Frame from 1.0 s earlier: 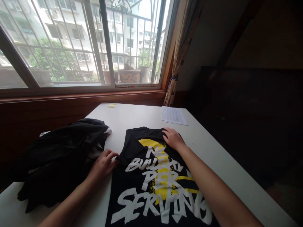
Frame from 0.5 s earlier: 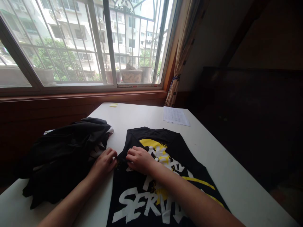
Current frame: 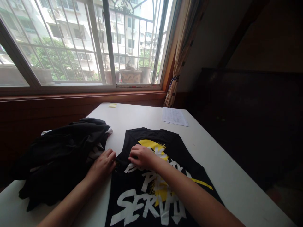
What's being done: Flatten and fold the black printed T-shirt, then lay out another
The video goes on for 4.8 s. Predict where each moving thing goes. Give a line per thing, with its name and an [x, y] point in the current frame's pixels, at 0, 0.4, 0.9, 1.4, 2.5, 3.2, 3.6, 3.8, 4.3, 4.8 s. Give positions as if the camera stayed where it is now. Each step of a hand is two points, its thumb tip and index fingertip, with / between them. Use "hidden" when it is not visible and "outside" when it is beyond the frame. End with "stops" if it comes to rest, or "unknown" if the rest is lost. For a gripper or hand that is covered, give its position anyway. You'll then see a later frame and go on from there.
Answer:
black T-shirt with white and yellow print: [159, 198] [158, 196] [157, 194] [157, 195] [158, 197] [162, 198] [163, 197] [162, 195] [157, 188] [153, 173]
left hand: [113, 160]/[115, 162] [114, 161]/[116, 162] [111, 162]/[115, 163] [114, 160]/[120, 153] [122, 171]/[125, 170] [128, 172]/[131, 156] [128, 171]/[130, 156] [127, 168]/[128, 154] [123, 160]/[124, 149] [124, 150]/[126, 141]
right hand: [130, 158]/[132, 158] [128, 137]/[129, 132] [125, 135]/[127, 132] [126, 134]/[127, 132] [126, 138]/[125, 132] [187, 164]/[182, 151] [189, 170]/[184, 156] [188, 170]/[184, 156] [181, 163]/[178, 150] unknown

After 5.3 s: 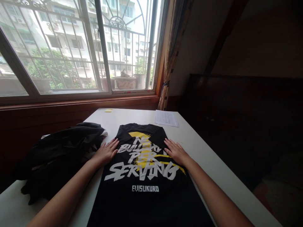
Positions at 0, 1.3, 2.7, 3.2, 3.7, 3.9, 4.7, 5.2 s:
black T-shirt with white and yellow print: [145, 168] [146, 170] [169, 178] [172, 180] [176, 183] stops
left hand: [118, 150]/[120, 142] [101, 212]/[117, 199] unknown

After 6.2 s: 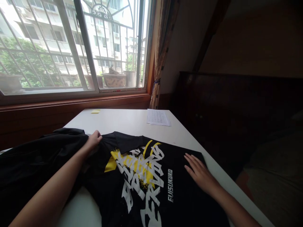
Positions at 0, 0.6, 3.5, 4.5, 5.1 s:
black T-shirt with white and yellow print: [152, 182] [149, 178] [182, 197] [181, 193] [178, 192]
left hand: [103, 135]/[101, 136] [95, 153]/[96, 147] outside unknown
right hand: [186, 166]/[184, 157] [182, 157]/[179, 150] [235, 192]/[233, 181] [179, 189]/[175, 170] [166, 163]/[165, 152]

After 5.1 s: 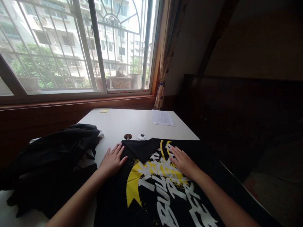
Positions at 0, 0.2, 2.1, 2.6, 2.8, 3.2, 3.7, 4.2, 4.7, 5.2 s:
black T-shirt with white and yellow print: [183, 184] [181, 183] [181, 182] [181, 178] [181, 182] [181, 179] [180, 179] [180, 182] [181, 178] [181, 177]
right hand: [171, 158]/[170, 149] [164, 150]/[163, 144] [197, 141]/[199, 140] unknown

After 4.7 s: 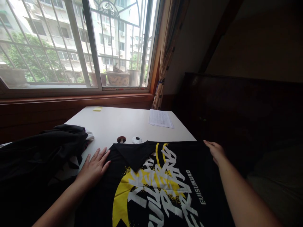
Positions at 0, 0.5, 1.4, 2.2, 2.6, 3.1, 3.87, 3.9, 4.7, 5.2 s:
black T-shirt with white and yellow print: [178, 190] [179, 189] [178, 189] [178, 188] [178, 190] [177, 190] [176, 190] [176, 190] [174, 193] [176, 195]
left hand: [108, 162]/[110, 151] [109, 162]/[110, 151] [104, 162]/[109, 151] [103, 162]/[108, 151] [101, 162]/[106, 151] [100, 162]/[106, 151] [98, 162]/[104, 150] [97, 161]/[104, 150] [131, 201]/[140, 179] [126, 188]/[131, 186]
right hand: [203, 141]/[205, 143] [200, 142]/[204, 144] [185, 152]/[184, 147] [213, 165]/[215, 165] [220, 173]/[221, 171] unknown

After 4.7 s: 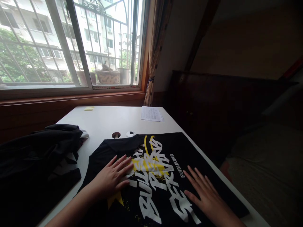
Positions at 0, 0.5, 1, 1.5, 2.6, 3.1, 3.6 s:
left hand: [128, 183]/[135, 165] [124, 173]/[128, 172] [104, 153]/[107, 152] [104, 150]/[104, 153] [116, 163]/[118, 151] [113, 161]/[112, 148] [110, 157]/[107, 146]
right hand: [187, 193]/[184, 172] [164, 174]/[160, 164] [147, 149]/[147, 151] [148, 147]/[148, 149] [132, 160]/[132, 151] [146, 152]/[147, 142] [142, 147]/[141, 140]

